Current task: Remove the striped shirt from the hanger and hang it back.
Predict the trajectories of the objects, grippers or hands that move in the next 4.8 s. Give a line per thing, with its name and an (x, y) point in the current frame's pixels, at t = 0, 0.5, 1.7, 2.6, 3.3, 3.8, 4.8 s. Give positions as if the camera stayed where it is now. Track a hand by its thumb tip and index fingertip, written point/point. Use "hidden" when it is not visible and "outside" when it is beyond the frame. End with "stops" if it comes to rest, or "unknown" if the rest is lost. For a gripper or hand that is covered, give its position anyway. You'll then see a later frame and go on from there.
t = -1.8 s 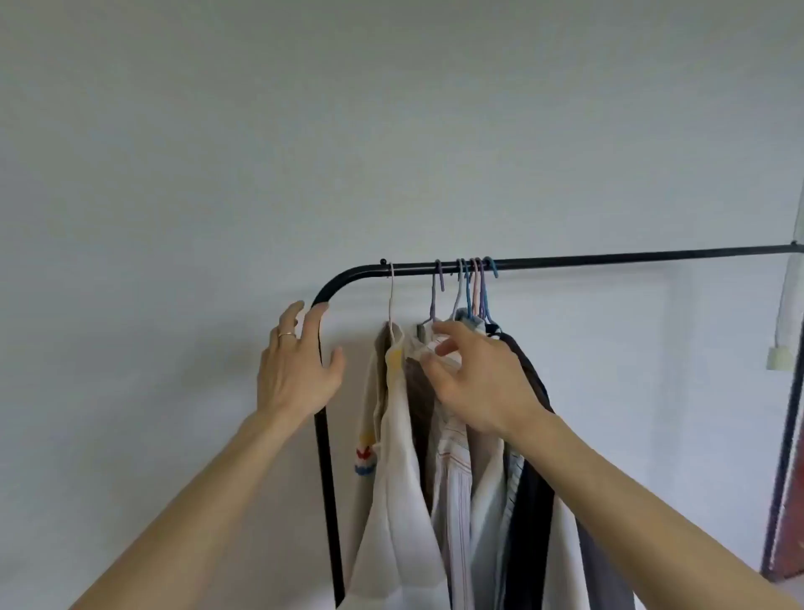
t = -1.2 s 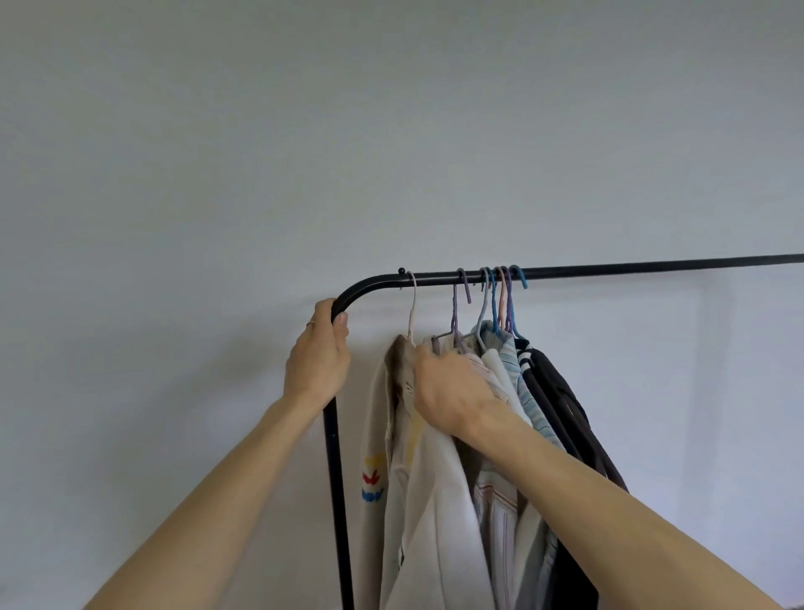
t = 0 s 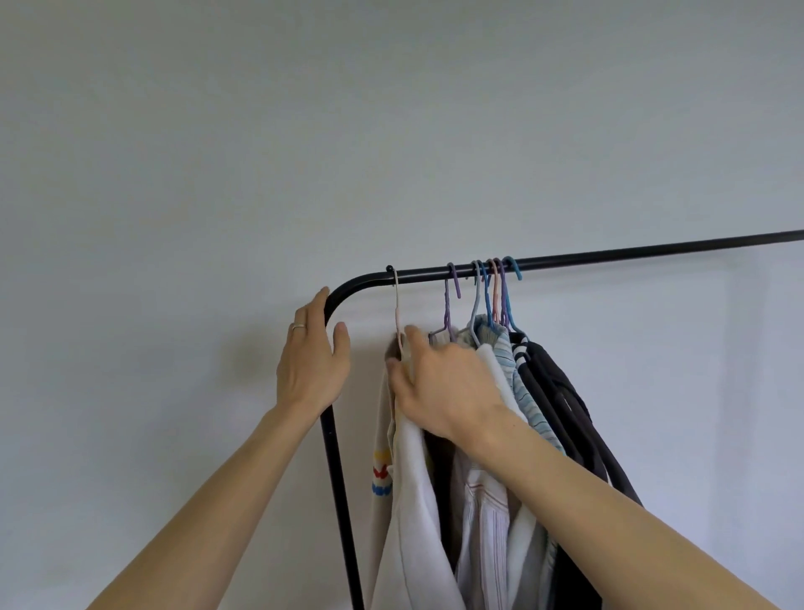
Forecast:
beige striped shirt on purple hanger: (481, 516) (478, 485) (595, 478) (560, 539) outside outside outside
white hoodie with bear print: (523, 541) (523, 541) (682, 499) (679, 555) stops
black jacket with striped collar: (553, 415) (553, 415) (773, 537) outside stops
black coat on blue hanger: (594, 447) (594, 447) outside outside stops
left hand: (338, 323)/(324, 289) (387, 312)/(374, 268) (416, 316)/(400, 264) (472, 382)/(463, 326) outside outside outside
right hand: (392, 358)/(409, 342) (469, 368)/(481, 353) (610, 351)/(604, 345) (584, 442)/(599, 446) outside outside outside

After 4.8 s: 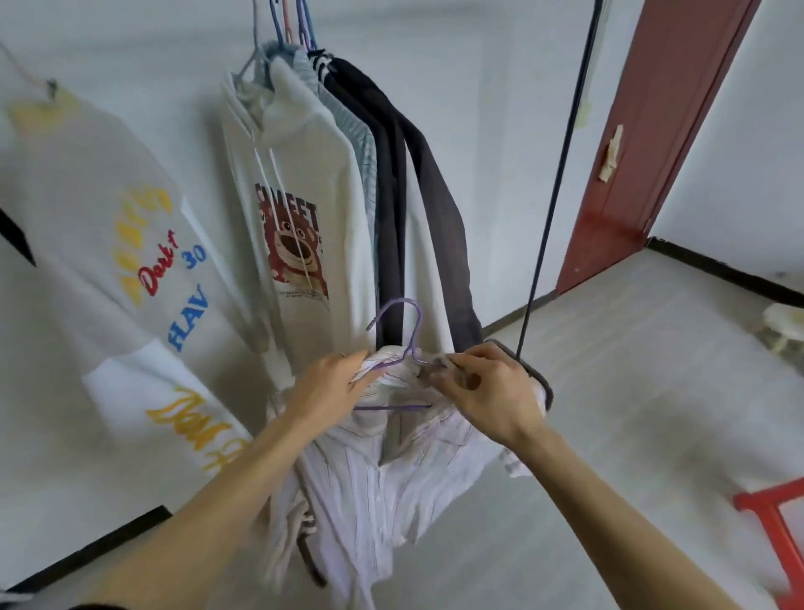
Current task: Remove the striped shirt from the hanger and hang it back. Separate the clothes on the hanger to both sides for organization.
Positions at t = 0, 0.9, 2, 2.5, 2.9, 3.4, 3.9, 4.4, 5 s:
white sweatshirt with colorful lettering: (144, 314) (151, 321) (167, 316) (163, 316) (158, 307) (157, 229) stops
beige striped shirt on purple hanger: (383, 465) (255, 252) (245, 264) (259, 263) (251, 257) (246, 240) (261, 221) (291, 226) (307, 236)
white hoodie with bear print: (301, 239) (301, 239) (301, 239) (301, 239) (301, 239) (301, 239) (323, 191) (388, 179) (430, 180)
blue striped shirt: (362, 163) (362, 163) (362, 163) (362, 163) (362, 163) (362, 163) (301, 36) (407, 10) outside
black jacket with striped collar: (389, 226) (389, 226) (389, 226) (389, 226) (389, 226) (389, 226) (372, 213) (444, 201) (480, 201)
black and white jacket: (421, 258) (421, 258) (421, 258) (421, 258) (421, 258) (421, 258) (396, 216) (468, 200) (506, 212)
black coat on blue hanger: (446, 239) (446, 239) (446, 239) (446, 239) (446, 239) (446, 239) (420, 180) (522, 161) (540, 102)
left hand: (381, 367)/(363, 372) (69, 151)/outside (82, 161)/(36, 106) (83, 165)/(36, 106) (91, 160)/(51, 105) (144, 92)/(92, 38) (234, 116)/(197, 58) (240, 114)/(201, 56) (250, 123)/(207, 58)
right hand: (440, 371)/(441, 360) (228, 119)/(229, 141) (216, 137)/(220, 140) (207, 136)/(212, 150) (204, 138)/(206, 136) (256, 92)/(280, 75) (313, 99)/(323, 98) (407, 73)/(405, 73) (424, 98)/(430, 92)

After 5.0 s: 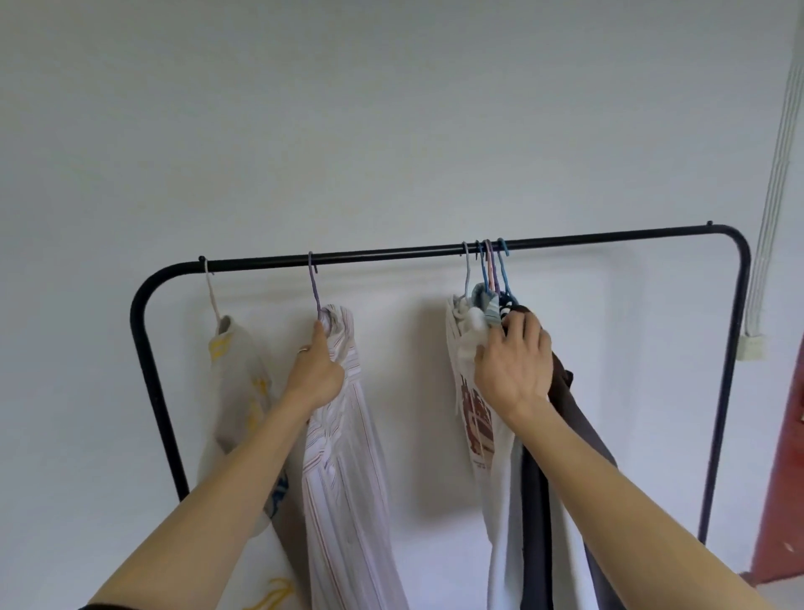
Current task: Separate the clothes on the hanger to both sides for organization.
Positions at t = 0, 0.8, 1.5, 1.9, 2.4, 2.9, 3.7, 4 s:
beige striped shirt on purple hanger: (345, 478) (304, 470) (339, 471) (342, 469) (318, 477) (323, 471) (315, 433) (315, 433)
white hoodie with bear print: (487, 447) (387, 448) (422, 467) (419, 466) (382, 461) (388, 461) (413, 440) (414, 454)
blue striped shirt: (487, 306) (450, 421) (450, 421) (450, 421) (450, 421) (450, 421) (497, 408) (509, 423)
black jacket with striped collar: (535, 503) (534, 427) stops
black and white jacket: (565, 535) (565, 458) stops
black coat on blue hanger: (584, 440) (559, 439) stops
left hand: (330, 366)/(317, 316) (319, 367)/(301, 315) (331, 366)/(311, 317) (337, 366)/(315, 317) (328, 368)/(309, 314) (326, 369)/(308, 316) (411, 358)/(395, 319) (406, 358)/(397, 330)
right hand: (497, 357)/(505, 351) (403, 372)/(415, 362) (415, 393)/(419, 371) (408, 394)/(413, 374) (398, 393)/(399, 371) (396, 393)/(398, 374) (503, 362)/(512, 367) (474, 367)/(478, 361)

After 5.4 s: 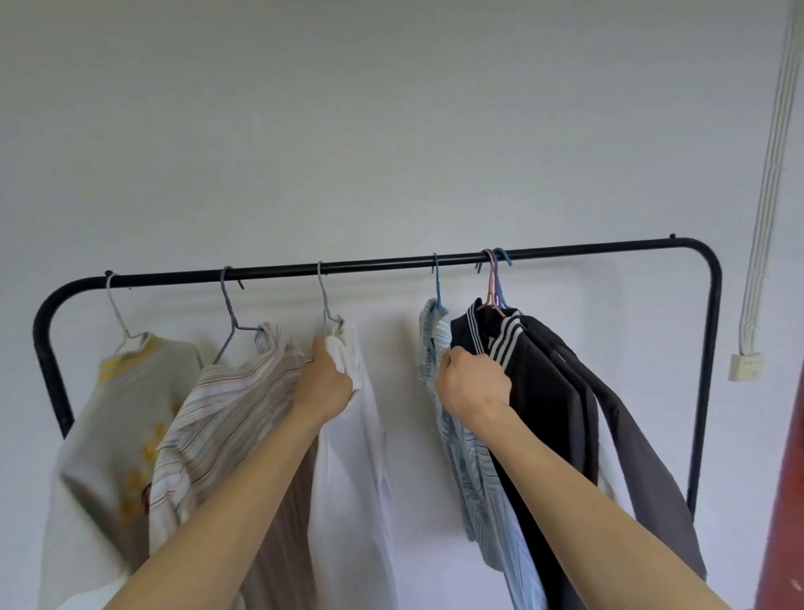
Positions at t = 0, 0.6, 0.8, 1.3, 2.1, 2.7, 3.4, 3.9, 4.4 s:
white hoodie with bear print: (349, 478) (324, 488) (321, 487) (340, 481) (344, 424) stops
blue striped shirt: (475, 465) (395, 463) (386, 455) (416, 461) (426, 460) (454, 462) (467, 459) (457, 469) (467, 467)
black jacket with striped collar: (534, 434) (534, 434) (534, 434) (534, 434) (488, 465) (485, 456) (502, 468) (501, 466) (544, 462)
black and white jacket: (601, 453) (601, 453) (601, 453) (601, 453) (601, 453) (601, 453) (601, 453) (590, 516) (630, 502)
black coat on blue hanger: (643, 472) (643, 472) (643, 472) (643, 472) (643, 472) (643, 472) (643, 472) (627, 441) (670, 441)
left hand: (338, 375)/(316, 335) (327, 382)/(303, 336) (323, 383)/(299, 336) (334, 383)/(310, 335) (436, 342)/(409, 308) (422, 365)/(405, 329) (430, 366)/(414, 327) stops
right hand: (456, 359)/(455, 365) (429, 359)/(434, 370) (422, 360)/(427, 371) (424, 364)/(427, 372) (497, 339)/(509, 340) (503, 362)/(502, 336) (482, 361)/(491, 361) (514, 344)/(515, 373) (551, 342)/(542, 370)

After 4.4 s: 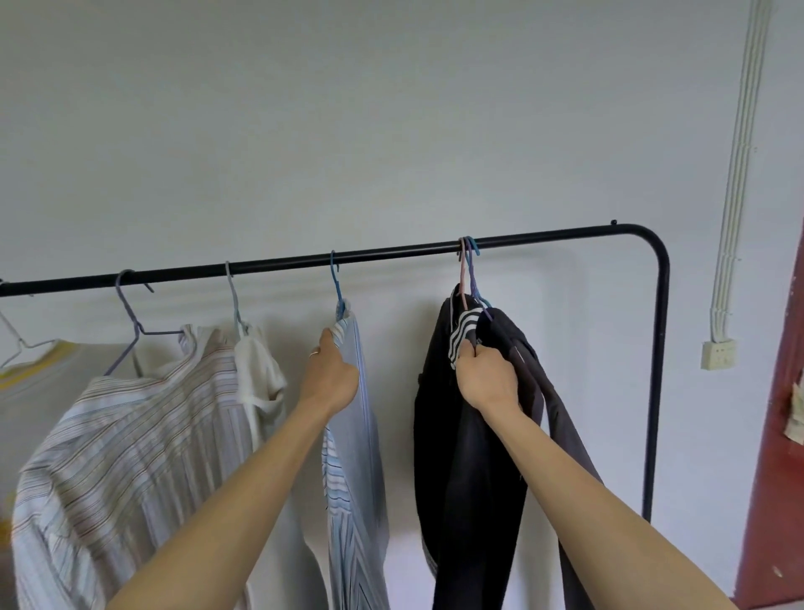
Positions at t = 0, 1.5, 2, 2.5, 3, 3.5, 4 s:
blue striped shirt: (354, 478) (347, 477) (370, 474) (350, 406) stops
black jacket with striped collar: (465, 465) (424, 468) (450, 473) (444, 456) (413, 453) (418, 452) (459, 461)
black and white jacket: (534, 509) (481, 509) (481, 509) (481, 509) (500, 443) (507, 433) (564, 441)
black coat on blue hanger: (568, 447) (585, 503) (585, 503) (585, 503) (585, 503) (612, 442) (675, 446)
left hand: (336, 369)/(335, 323) (335, 369)/(331, 326) (348, 366)/(331, 319) (444, 328)/(412, 304) (441, 356)/(424, 316) (436, 353)/(439, 310) (453, 357)/(445, 319)
right hand: (469, 340)/(461, 369) (427, 366)/(430, 369) (434, 361)/(440, 367) (482, 347)/(499, 339) (503, 366)/(505, 363) (516, 335)/(518, 348) (572, 334)/(569, 340)

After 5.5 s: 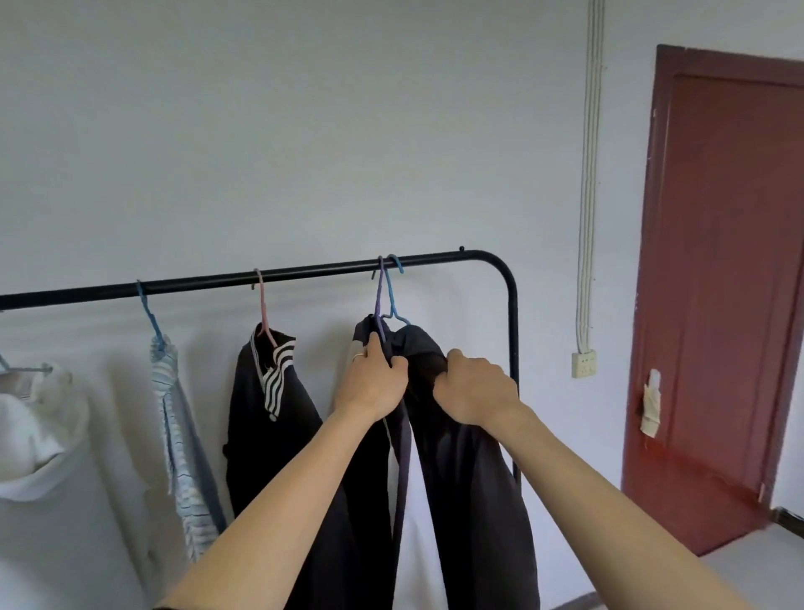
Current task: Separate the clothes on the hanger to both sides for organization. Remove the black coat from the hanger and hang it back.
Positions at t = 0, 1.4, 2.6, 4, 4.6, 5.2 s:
black and white jacket: (396, 497) (441, 591) (441, 591) (405, 481) (424, 487) (408, 487)
black coat on blue hanger: (475, 484) outside (637, 601) (495, 470) (512, 471) (496, 477)
left hand: (396, 356)/(374, 328) (592, 455)/(580, 434) (496, 356)/(486, 342) (403, 383)/(392, 349) (408, 382)/(394, 341) (391, 358)/(368, 322)
right hand: (445, 372)/(455, 378) outside (638, 494)/(616, 473) (485, 351)/(484, 350) (490, 352)/(498, 365) (458, 355)/(479, 331)

